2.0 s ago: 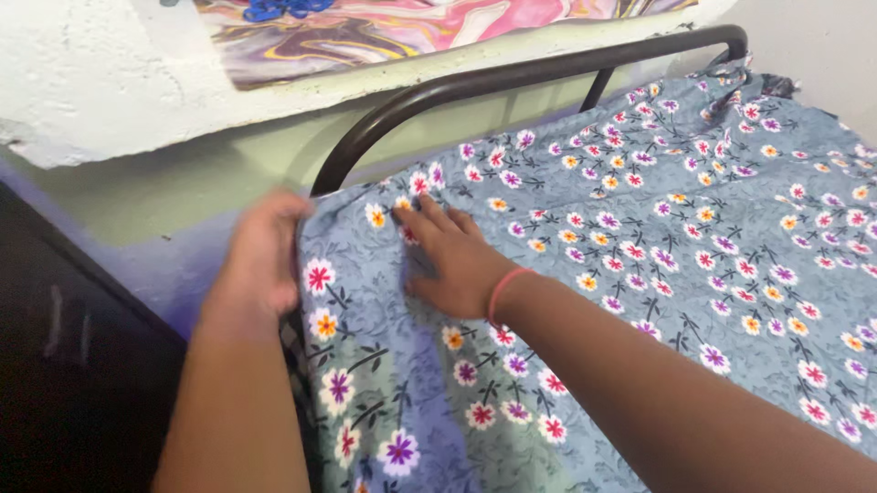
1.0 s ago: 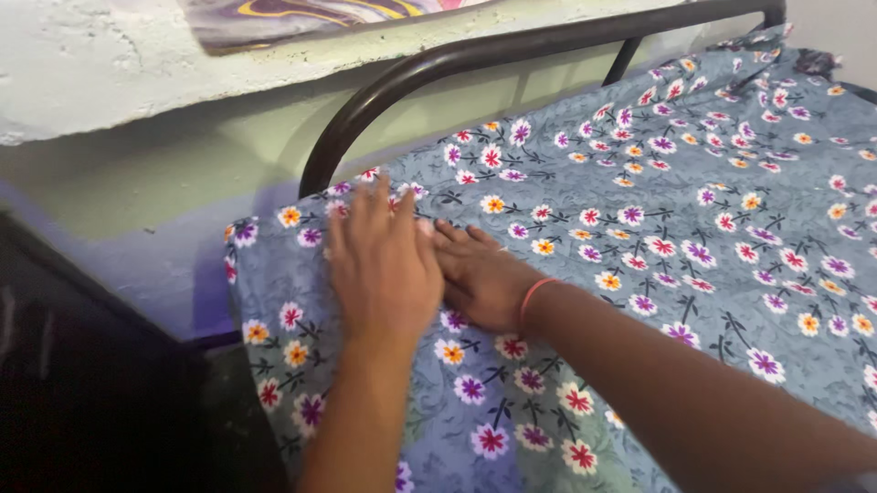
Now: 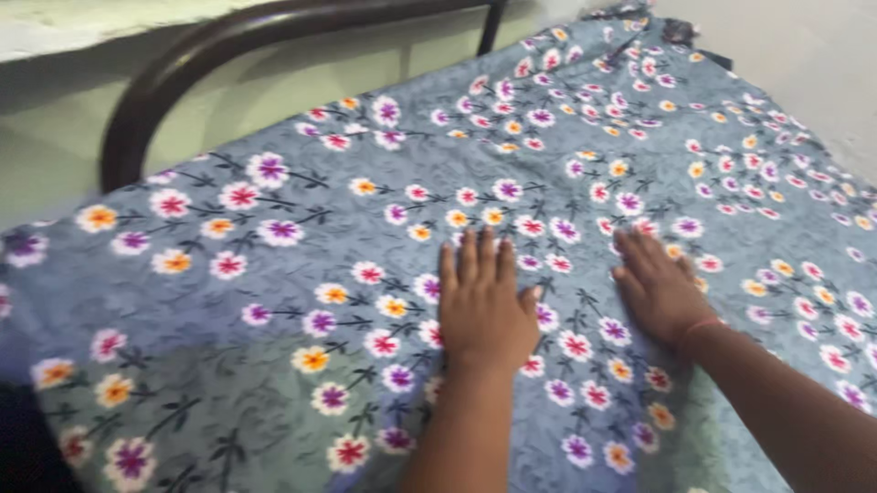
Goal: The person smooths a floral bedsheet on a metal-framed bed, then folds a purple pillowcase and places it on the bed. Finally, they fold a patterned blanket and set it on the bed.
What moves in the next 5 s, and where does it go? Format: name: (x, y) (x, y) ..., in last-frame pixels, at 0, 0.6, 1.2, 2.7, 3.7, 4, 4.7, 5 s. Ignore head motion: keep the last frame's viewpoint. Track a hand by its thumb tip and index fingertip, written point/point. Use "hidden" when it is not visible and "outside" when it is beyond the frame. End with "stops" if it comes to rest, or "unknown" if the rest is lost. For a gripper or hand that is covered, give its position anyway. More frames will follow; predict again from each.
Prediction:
blue floral bedsheet: (466, 267) (474, 272) (504, 310) (700, 491) outside outside (685, 458) (696, 452)
left hand: (537, 286)/(503, 236) (556, 312)/(528, 259) (613, 356)/(587, 308) outside/(821, 463) outside/(828, 464) (799, 485)/(805, 449) (801, 485)/(775, 431) (815, 455)/(790, 411)
right hand: (613, 272)/(617, 229) (672, 282)/(686, 248) (766, 345)/(792, 311) outside outside outside outside outside

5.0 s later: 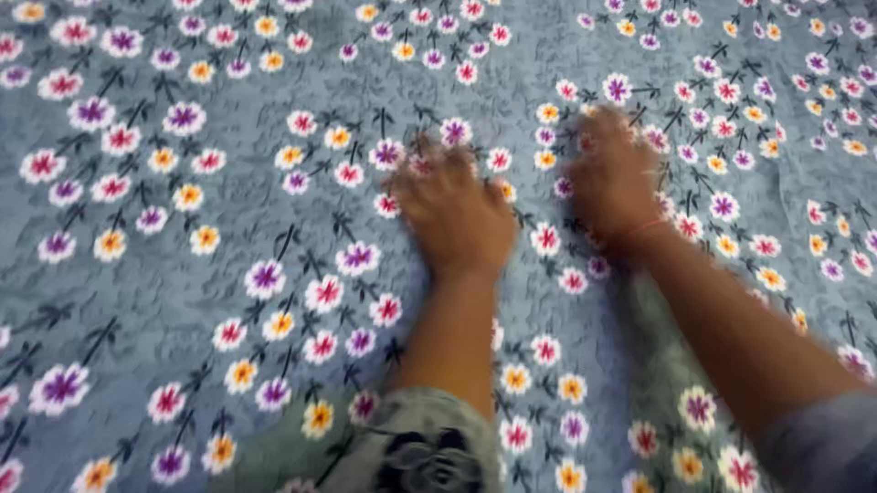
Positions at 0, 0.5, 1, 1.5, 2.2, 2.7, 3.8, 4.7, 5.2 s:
blue floral bedsheet: (411, 246) (433, 212) (544, 230) (554, 203) (537, 211) (621, 289) (651, 260) (739, 227) (775, 247)
left hand: (497, 188)/(469, 150) (519, 191)/(505, 149) (535, 175)/(513, 124) (651, 232)/(660, 185) (650, 234)/(653, 181) (648, 225)/(661, 179) (643, 195)/(661, 153) (840, 316)/(839, 252) (856, 344)/(871, 291)
right hand: (581, 163)/(590, 125) (729, 179)/(741, 146) (820, 233)/(837, 211) (802, 267)/(816, 227) (795, 261)/(824, 223) (796, 260)/(832, 226) (785, 257)/(830, 226) outside outside

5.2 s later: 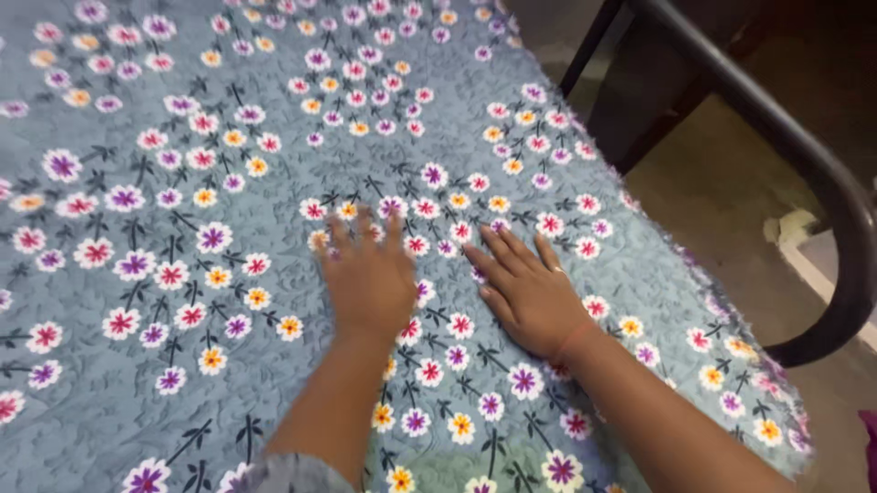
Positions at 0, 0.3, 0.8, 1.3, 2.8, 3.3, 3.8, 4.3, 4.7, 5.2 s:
blue floral bedsheet: (308, 246) (341, 242) (414, 253) (441, 254) (508, 254) (486, 237) (526, 214) (492, 228) (457, 210) (451, 216)
left hand: (416, 257)/(394, 213) (547, 305)/(529, 252) (668, 339)/(667, 278) (711, 358)/(705, 287) (712, 310)/(732, 276) (668, 300)/(680, 261) (688, 280)/(695, 247) (679, 300)/(683, 253) (662, 300)/(670, 246) (664, 305)/(676, 247)
right hand: (498, 288)/(491, 240) (661, 279)/(675, 249) (722, 325)/(752, 311) (781, 351)/(795, 340) (768, 377)/(757, 355) (695, 325)/(703, 274) (738, 294)/(750, 258) (713, 289)/(710, 255) (697, 283)/(698, 255) (700, 287)/(704, 259)

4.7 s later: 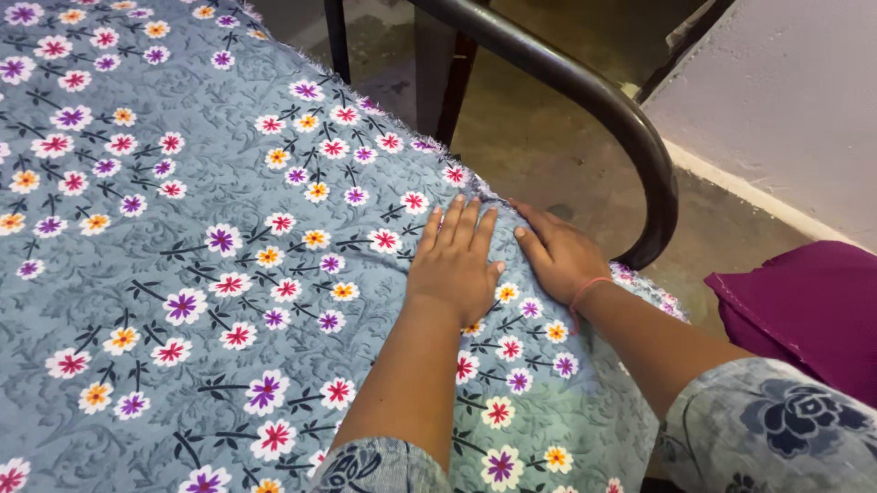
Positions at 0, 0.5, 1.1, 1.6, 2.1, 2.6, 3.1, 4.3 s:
blue floral bedsheet: (260, 267) (252, 280) (218, 331) (175, 316) (172, 331) (170, 331) (150, 290) (154, 262)
left hand: (502, 262)/(489, 207) (504, 267)/(492, 208) (397, 276)/(376, 220) (406, 282)/(373, 227) (403, 284)/(365, 229) (357, 244)/(348, 199) (341, 212)/(337, 189) (324, 217)/(291, 180)
right hand: (522, 234)/(517, 205) (526, 237)/(523, 206) (431, 316)/(406, 277) (444, 215)/(436, 183) (383, 234)/(361, 180) (379, 193)/(380, 144) (393, 146)/(395, 130) (381, 177)/(372, 139)

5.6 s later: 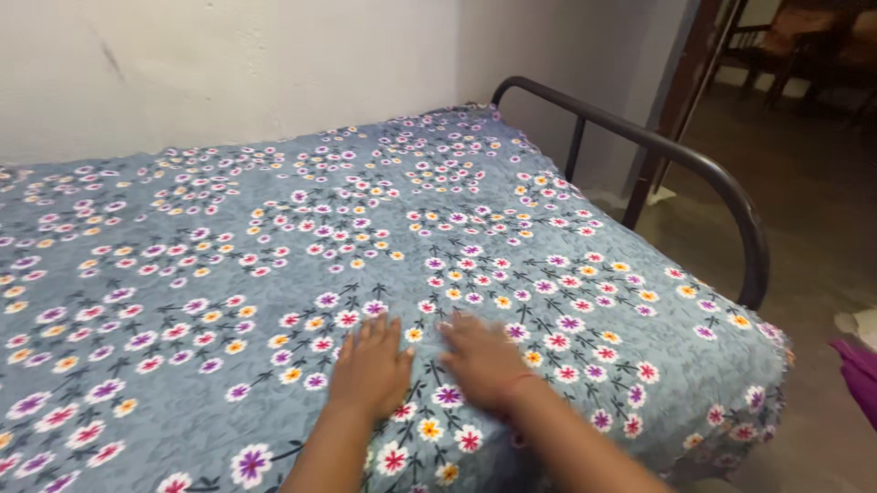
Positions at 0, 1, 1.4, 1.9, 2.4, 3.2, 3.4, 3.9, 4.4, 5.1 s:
blue floral bedsheet: (356, 301) (326, 321) (311, 330) (306, 338) (263, 326) (130, 386) (113, 372) (208, 321) (250, 310) (266, 268)
left hand: (408, 350)/(393, 318) (416, 366)/(395, 330) (326, 391)/(299, 357) (278, 407)/(257, 373) (221, 401)/(193, 370) outside/(22, 460) (139, 406)/(137, 382) (96, 388)/(59, 368) (209, 355)/(171, 336) (184, 319)/(157, 299)
right hand: (450, 361)/(450, 330) (503, 361)/(510, 335) (612, 343)/(625, 314) (548, 353)/(560, 321) (303, 395)/(312, 349) outside (241, 357)/(227, 323) (484, 261)/(491, 248) (438, 271)/(434, 249) (463, 246)/(474, 223)

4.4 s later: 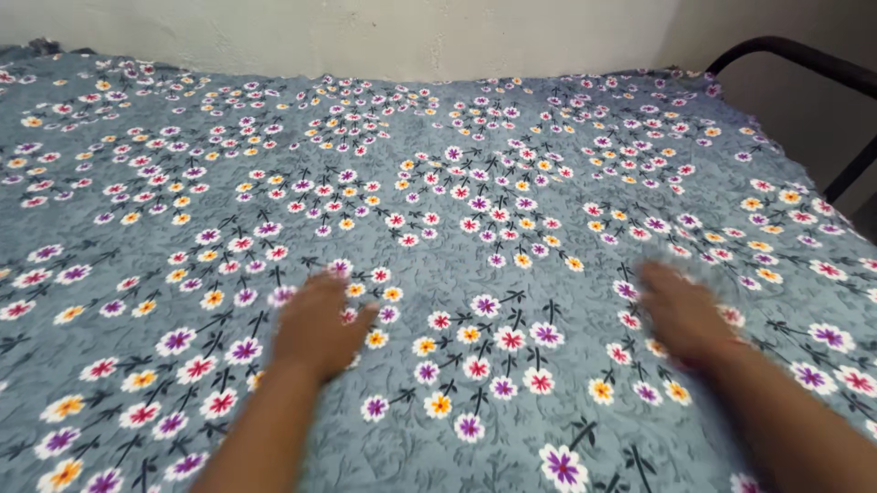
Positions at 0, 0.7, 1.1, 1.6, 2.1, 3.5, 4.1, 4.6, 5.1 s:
blue floral bedsheet: (432, 281) (455, 236) (462, 231) (487, 239) (542, 276) hidden hidden hidden hidden
left hand: (369, 309)/(337, 275) (351, 260)/(332, 230) (518, 248)/(515, 226) (546, 284)/(536, 248) (722, 414)/(693, 366) unknown
right hand: (643, 295)/(641, 263) (682, 272)/(700, 244) (548, 276)/(541, 243) (710, 301)/(713, 282) outside unknown

